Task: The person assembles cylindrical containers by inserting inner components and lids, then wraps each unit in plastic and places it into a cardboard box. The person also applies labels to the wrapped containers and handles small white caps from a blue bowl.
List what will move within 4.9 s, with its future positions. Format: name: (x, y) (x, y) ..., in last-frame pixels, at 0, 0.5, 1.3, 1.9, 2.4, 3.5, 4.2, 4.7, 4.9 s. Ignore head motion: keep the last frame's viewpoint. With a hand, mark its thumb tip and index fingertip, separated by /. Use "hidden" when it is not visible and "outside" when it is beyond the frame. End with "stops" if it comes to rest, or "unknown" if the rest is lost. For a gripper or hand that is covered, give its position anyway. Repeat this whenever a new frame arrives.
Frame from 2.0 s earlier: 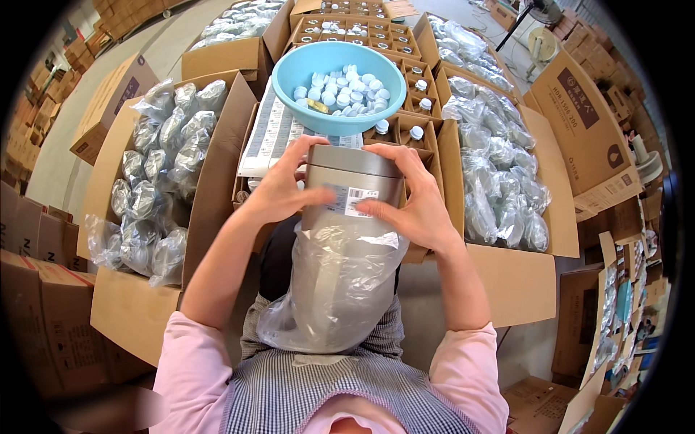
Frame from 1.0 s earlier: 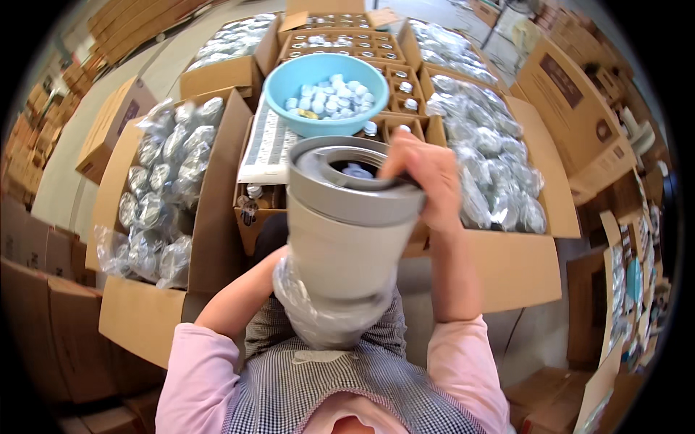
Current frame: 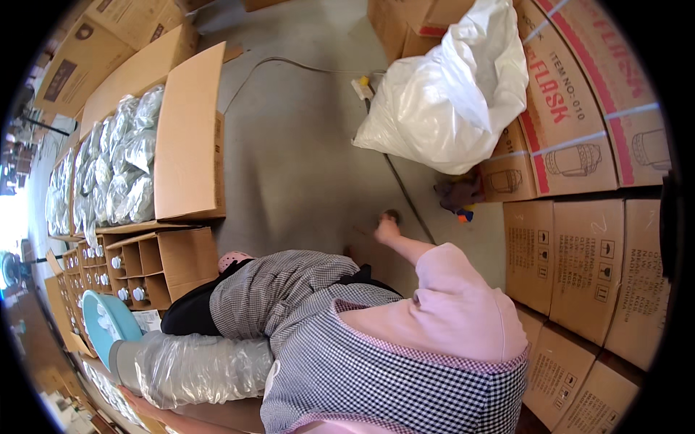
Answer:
beige flask body in plastic sleeve: (187, 369) (183, 380) (206, 363) (182, 364) stops
left hand: (123, 385)/(116, 383) (110, 385)/(107, 380) (115, 387)/(108, 390) (155, 299)/(134, 302) (156, 304)/(149, 293) (150, 267)/(148, 271) (141, 292)/(140, 299) (164, 294)/(162, 299) (133, 297)/(123, 299)
right hand: (373, 231)/(382, 216) (446, 203)/(450, 209) (420, 174)/(426, 169) (143, 308)/(126, 298) (155, 331)/(143, 331) (184, 266)/(185, 266) (81, 311)/(94, 344) (86, 364)/(102, 372) (102, 328)/(94, 325)

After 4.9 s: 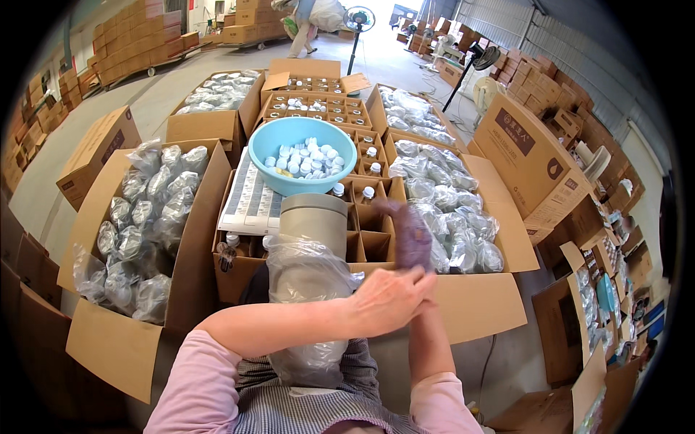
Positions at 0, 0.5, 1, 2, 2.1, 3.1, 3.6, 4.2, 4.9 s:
beige flask body in plastic sleeve: (308, 282) (308, 282) (308, 282) (315, 285) (313, 279) (303, 261) stops
round gray screw-on lid: (315, 203) (315, 203) (315, 203) (320, 218) (319, 215) (293, 162) (315, 182) (306, 194) (265, 191)
left hand: (424, 299)/(426, 288) (412, 312)/(419, 299) (388, 308)/(395, 292) (277, 213)/(280, 206) (277, 199)/(297, 206) (266, 164)/(283, 161) (312, 217)/(307, 182) (292, 224)/(301, 200) (264, 219)/(274, 195)
right hand: (382, 218)/(382, 203) (332, 229)/(353, 195) (456, 197)/(426, 169) (350, 198)/(339, 217) (347, 190)/(334, 211) (341, 155)/(357, 142) (320, 179)/(313, 170) (316, 199)/(311, 194) (332, 211)/(338, 210)

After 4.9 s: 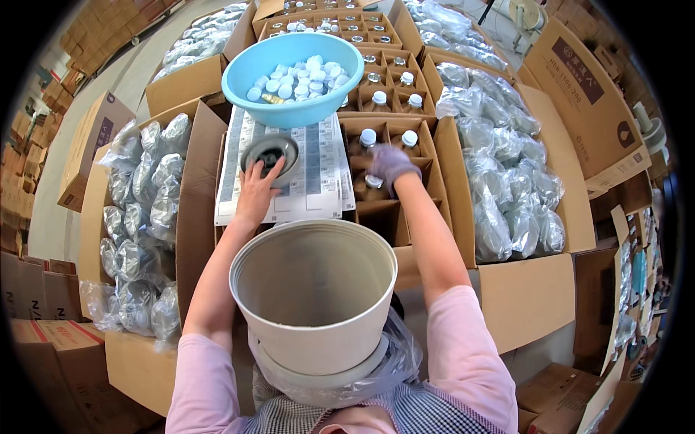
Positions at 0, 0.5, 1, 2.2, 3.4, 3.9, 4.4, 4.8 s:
beige flask body in plastic sleeve: (317, 331) (317, 331) (317, 331) (318, 340) (317, 360) stops
round gray screw-on lid: (269, 159) (269, 159) (268, 164) (268, 164) (259, 162) stops
silvered glass flask liner: (374, 188) (375, 191) (365, 190) hidden (267, 325) (283, 327) (310, 326) (300, 313)
left hand: (277, 191)/(283, 159) (310, 185)/(292, 158) (327, 184)/(310, 165) (234, 235)/(312, 175) (277, 174)/(261, 162) (272, 179)/(256, 168) (268, 166)/(260, 171) (258, 167)/(251, 163)
right hand: (365, 164)/(373, 160) (360, 184)/(367, 166) (364, 183)/(372, 164) (357, 269)/(335, 166) (336, 306)/(313, 247) (305, 304)/(293, 255) (365, 322)/(306, 270) (320, 322)/(305, 269)

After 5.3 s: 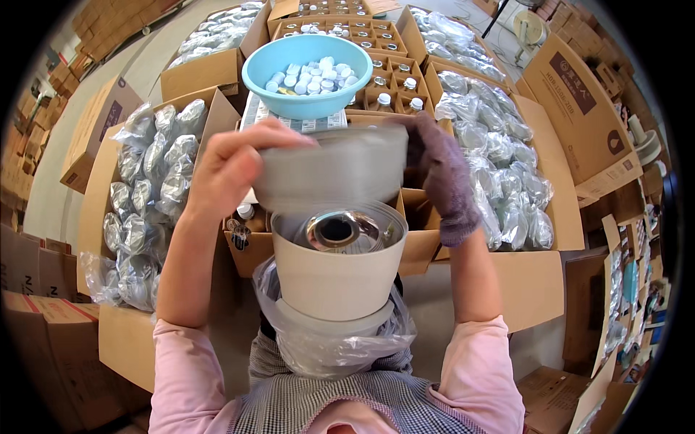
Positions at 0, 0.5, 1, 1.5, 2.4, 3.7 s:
round gray screw-on lid: (330, 168) (348, 209) (344, 208) (345, 207) (335, 199) (342, 209)
left hand: (250, 157)/(304, 145) (337, 225)/(336, 197) (320, 231)/(348, 182) (294, 237)/(338, 188) (302, 215)/(309, 185) (301, 186)/(319, 162)
right hand: (426, 114)/(388, 127) (394, 154)/(339, 173) (412, 155)/(356, 163) (429, 147)/(353, 145) (389, 167)/(353, 162) (427, 166)/(373, 153)

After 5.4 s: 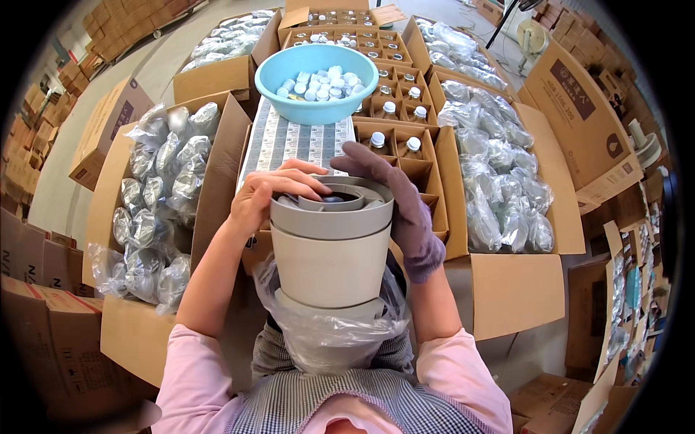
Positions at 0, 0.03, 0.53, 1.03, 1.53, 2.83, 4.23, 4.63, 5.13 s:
beige flask body in plastic sleeve: (329, 288) (328, 286) (341, 288) (342, 288) (344, 276) (340, 282) (331, 283) (328, 288) (335, 311)
round gray screw-on lid: (331, 204) (331, 203) (355, 206) (354, 206) (353, 193) (350, 196) (331, 203) (331, 211) (342, 231)
left hand: (288, 189)/(323, 200) (261, 179)/(318, 197) (386, 212)/(357, 202) (353, 203)/(347, 203) (310, 163)/(336, 159) (291, 182)/(324, 185) (267, 188)/(300, 202) (297, 212)/(320, 209) (329, 264)/(337, 221)
right hand: (402, 163)/(347, 156) (409, 160)/(353, 152) (364, 175)/(330, 168) (353, 198)/(331, 187) (435, 145)/(377, 141) (413, 164)/(370, 155) (385, 157)/(342, 189) (379, 155)/(335, 194) (402, 203)/(358, 205)

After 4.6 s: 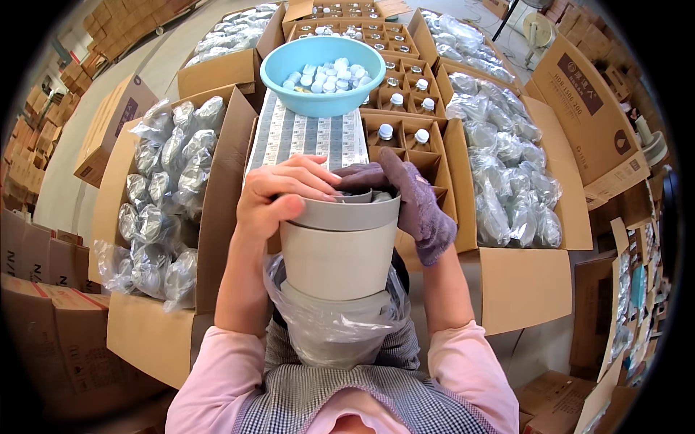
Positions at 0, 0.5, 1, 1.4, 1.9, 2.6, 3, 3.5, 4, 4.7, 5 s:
beige flask body in plastic sleeve: (338, 282) (345, 306) (359, 376) (362, 361) (376, 356) (382, 364) (370, 349) (350, 294) (362, 304) (357, 287) (348, 283)
round gray screw-on lid: (340, 203) (352, 224) (381, 309) (382, 277) (400, 277) (409, 288) (392, 278) (356, 203) (371, 213) (362, 209) (348, 198)
left hand: (305, 204)/(329, 202) (339, 257)/(346, 213) (292, 412)/(356, 314) (342, 280)/(389, 260) (370, 285)/(421, 267) (387, 292)/(428, 273) (383, 283)/(410, 261) (360, 193)/(364, 177) (338, 182)/(364, 184) (370, 235)/(355, 208) (315, 210)/(341, 166)
right hand: (388, 146)/(344, 186) (414, 195)/(368, 197) (476, 357)/(443, 317) (487, 259)/(435, 271) (489, 227)/(444, 247) (472, 253)/(460, 264) (426, 291)/(439, 242) (375, 231)/(400, 203) (421, 190)/(415, 202) (373, 184)/(339, 173) (387, 136)/(358, 152)

